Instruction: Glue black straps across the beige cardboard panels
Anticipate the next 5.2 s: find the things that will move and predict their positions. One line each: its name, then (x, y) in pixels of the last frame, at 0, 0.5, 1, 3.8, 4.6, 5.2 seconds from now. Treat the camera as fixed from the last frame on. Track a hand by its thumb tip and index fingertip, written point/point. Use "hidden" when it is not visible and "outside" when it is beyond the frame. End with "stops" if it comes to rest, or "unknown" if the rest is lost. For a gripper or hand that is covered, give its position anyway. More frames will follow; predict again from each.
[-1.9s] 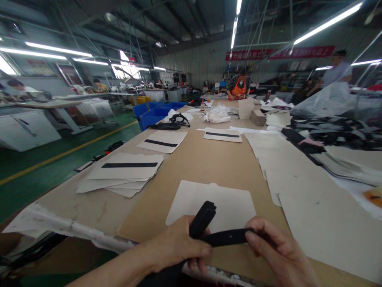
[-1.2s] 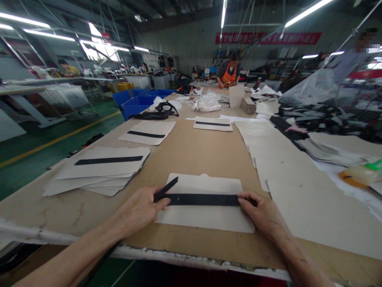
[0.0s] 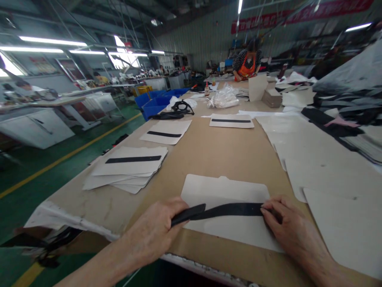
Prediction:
bundle of black straps: (182, 216) (182, 187) (184, 187) (203, 146) (206, 128) (222, 131)
black strap: (224, 210) (222, 203) (223, 203) (227, 140) (227, 122) (231, 122)
beige cardboard panel: (227, 211) (227, 211) (227, 211) (230, 143) (227, 123) (232, 123)
left hand: (189, 213)/(188, 220) (187, 196)/(188, 195) (188, 196)/(189, 194) (195, 140)/(204, 143) (212, 129)/(215, 127) (227, 134)/(223, 136)
right hand: (264, 209)/(262, 211) (263, 211)/(264, 211) (263, 212)/(264, 211) (267, 148)/(254, 149) (244, 127)/(240, 126) (276, 129)/(270, 129)

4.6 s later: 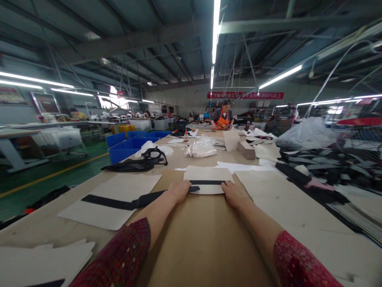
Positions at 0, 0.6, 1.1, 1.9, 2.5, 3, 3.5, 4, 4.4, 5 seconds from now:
bundle of black straps: (179, 191) (198, 209) hidden hidden hidden hidden hidden hidden hidden hidden
left hand: (187, 192)/(192, 189) (205, 216)/(199, 216) unknown
right hand: (227, 190)/(222, 187) (270, 208)/(261, 204) unknown

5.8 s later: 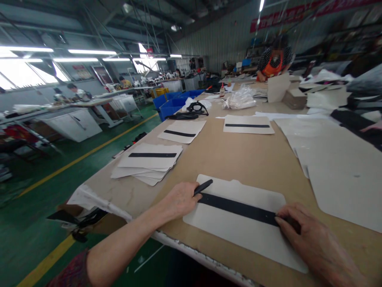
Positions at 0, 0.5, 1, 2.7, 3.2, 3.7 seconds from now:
bundle of black straps: (199, 189) (199, 186) (200, 186) hidden (208, 128) (219, 132)
black strap: (236, 207) (237, 207) (236, 206) (248, 164) (248, 119) (245, 123)
beige cardboard panel: (240, 217) (240, 217) (240, 217) (253, 165) (249, 120) (246, 124)
right hand: (277, 218)/(278, 221) (278, 217)/(277, 220) (277, 217)/(277, 218) (298, 172)/(275, 169) (275, 124)/(264, 122) (267, 134)/(257, 129)

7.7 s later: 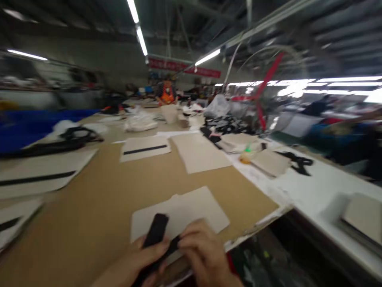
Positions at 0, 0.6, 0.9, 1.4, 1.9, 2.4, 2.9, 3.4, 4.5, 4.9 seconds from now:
bundle of black straps: hidden (149, 260) (150, 257) (150, 269) (141, 278) (116, 253) (124, 240) (125, 240) (128, 239) (131, 238)
black strap: hidden (166, 251) (165, 250) (164, 254) (162, 279) (174, 237) (175, 227) (175, 227) (178, 228) (179, 226)

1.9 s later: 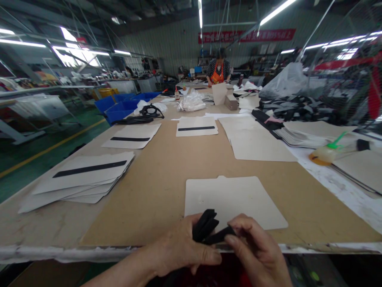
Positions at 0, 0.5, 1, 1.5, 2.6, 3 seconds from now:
bundle of black straps: (202, 226) (181, 199) (185, 193) (185, 193) (187, 193) (188, 194)
black strap: (218, 236) (225, 208) (224, 200) (223, 199) (225, 201) (227, 201)
left hand: (222, 254)/(215, 244) (191, 210)/(189, 214) (194, 202)/(191, 206) (195, 201)/(192, 204) stops
right hand: (233, 235)/(231, 231) (267, 205)/(263, 205) (262, 195)/(259, 196) (262, 196)/(257, 195) (261, 198)/(259, 199) (261, 198)/(259, 199)

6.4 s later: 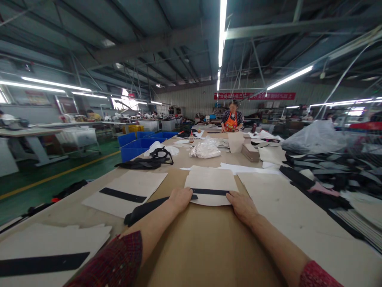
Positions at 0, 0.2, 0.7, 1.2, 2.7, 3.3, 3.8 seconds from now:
bundle of black straps: (170, 203) (178, 202) (258, 251) outside hidden hidden hidden
beige cardboard panel: (301, 223) (301, 223) (302, 245) outside hidden hidden hidden
left hand: (188, 195)/(191, 197) (185, 199)/(193, 196) (251, 256)/(256, 255) outside unknown
right hand: (234, 200)/(226, 197) (234, 202)/(225, 196) (376, 269)/(368, 251) outside unknown

